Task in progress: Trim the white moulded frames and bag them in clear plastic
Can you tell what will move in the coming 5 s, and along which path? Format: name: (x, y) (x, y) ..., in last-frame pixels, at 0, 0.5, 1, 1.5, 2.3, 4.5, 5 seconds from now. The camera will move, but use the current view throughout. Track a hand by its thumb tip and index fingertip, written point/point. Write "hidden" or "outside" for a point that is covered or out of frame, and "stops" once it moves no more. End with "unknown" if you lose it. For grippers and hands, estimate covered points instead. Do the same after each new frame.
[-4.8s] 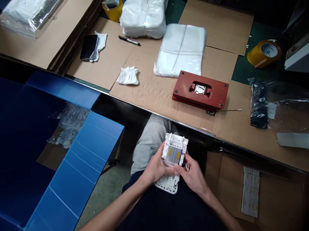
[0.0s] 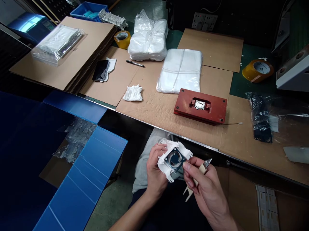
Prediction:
white moulded frame with grey and yellow insert: (172, 160) (173, 160) (173, 160) (175, 159) (175, 160) (198, 153) (233, 114)
black square gasket: (175, 159) (175, 159) (175, 159) (181, 157) (184, 159) hidden hidden
cream utility knife: (198, 178) (198, 177) (199, 177) (201, 178) (202, 175) (236, 184) (297, 145)
left hand: (173, 159)/(172, 156) (175, 160)/(173, 157) (176, 160)/(173, 157) (173, 158)/(174, 158) (174, 160)/(175, 160) (200, 155)/(193, 147) (201, 151)/(195, 137)
right hand: (183, 162)/(185, 170) (183, 163)/(185, 170) (184, 161)/(185, 170) (186, 168)/(181, 167) (187, 170)/(182, 172) (241, 190)/(223, 153) (263, 131)/(277, 107)

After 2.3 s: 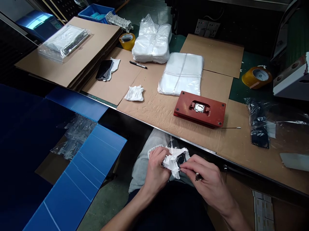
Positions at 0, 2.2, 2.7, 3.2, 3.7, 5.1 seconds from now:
white moulded frame with grey and yellow insert: (173, 160) (195, 155) (230, 117) (213, 94) (203, 94) hidden
cream utility knife: (198, 176) (231, 187) (290, 150) hidden hidden hidden
left hand: (172, 161)/(173, 161) (197, 157)/(191, 148) (198, 152)/(193, 138) (161, 149)/(162, 143) (152, 148)/(156, 144) unknown
right hand: (184, 170)/(178, 173) (236, 193)/(220, 156) (258, 136)/(272, 113) (223, 105)/(227, 74) (207, 109)/(203, 84) (162, 80)/(165, 80)

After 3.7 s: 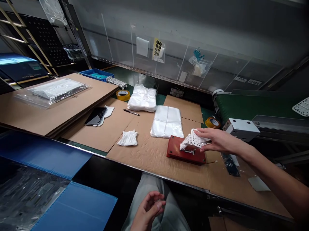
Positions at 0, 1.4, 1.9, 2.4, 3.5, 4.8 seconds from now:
white moulded frame with grey and yellow insert: (194, 141) hidden hidden (139, 207) outside (161, 228)
clear plastic bag: hidden (162, 127) (162, 125) (154, 146) (197, 186) (170, 202)
right hand: (200, 152)/(192, 135) (156, 127)/(158, 127) (163, 118)/(164, 118) (147, 167)/(152, 162) (169, 220)/(164, 229) outside

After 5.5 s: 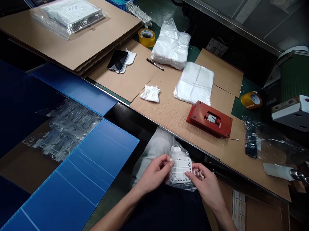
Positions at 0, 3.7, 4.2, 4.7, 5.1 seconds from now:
white moulded frame: hidden hidden hidden outside (218, 129)
cream utility knife: (199, 173) outside outside outside (230, 142)
right hand: (186, 172)/(188, 171) outside unknown

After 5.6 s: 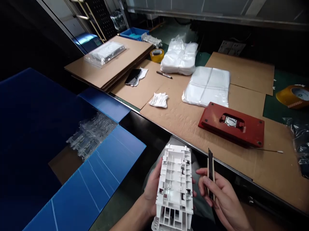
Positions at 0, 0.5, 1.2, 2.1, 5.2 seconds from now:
white moulded frame: (174, 186) (181, 195) (185, 196) (190, 193) (164, 181)
cream utility knife: (211, 173) (211, 174) (210, 175) (208, 175) (213, 186)
left hand: (163, 157)/(192, 170) (170, 162)/(202, 186) (172, 172)/(194, 182) (192, 229)/(195, 173) (168, 221)/(168, 163)
right hand: (203, 175)/(195, 172) (200, 182)/(197, 178) (202, 181)/(199, 178) (199, 180)/(194, 178) (226, 200)/(210, 186)

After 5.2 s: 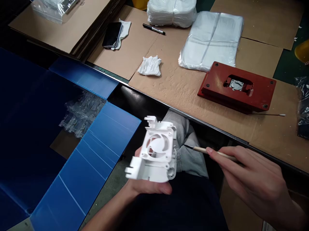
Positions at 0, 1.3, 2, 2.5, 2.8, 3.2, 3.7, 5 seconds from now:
white moulded frame: (154, 153) (175, 153) (174, 152) (174, 151) (171, 141) (169, 140) (145, 128) (142, 129)
cream utility knife: (210, 152) (186, 149) (187, 151) (191, 149) (192, 140) (189, 136) (203, 146) (198, 154)
left hand: (162, 190)/(161, 135) (165, 129)/(188, 137) (166, 130)/(188, 138) (162, 128)/(186, 134) (163, 123)/(174, 126) (170, 136)/(169, 129) (157, 129)/(140, 108) (160, 134)/(140, 111)
right hand: (222, 162)/(207, 152) (185, 206)/(164, 177) (184, 199)/(170, 174) (188, 177)/(177, 160) (183, 145)/(181, 131) (188, 135)/(181, 130) (196, 146)/(193, 133) (188, 153)/(190, 137)

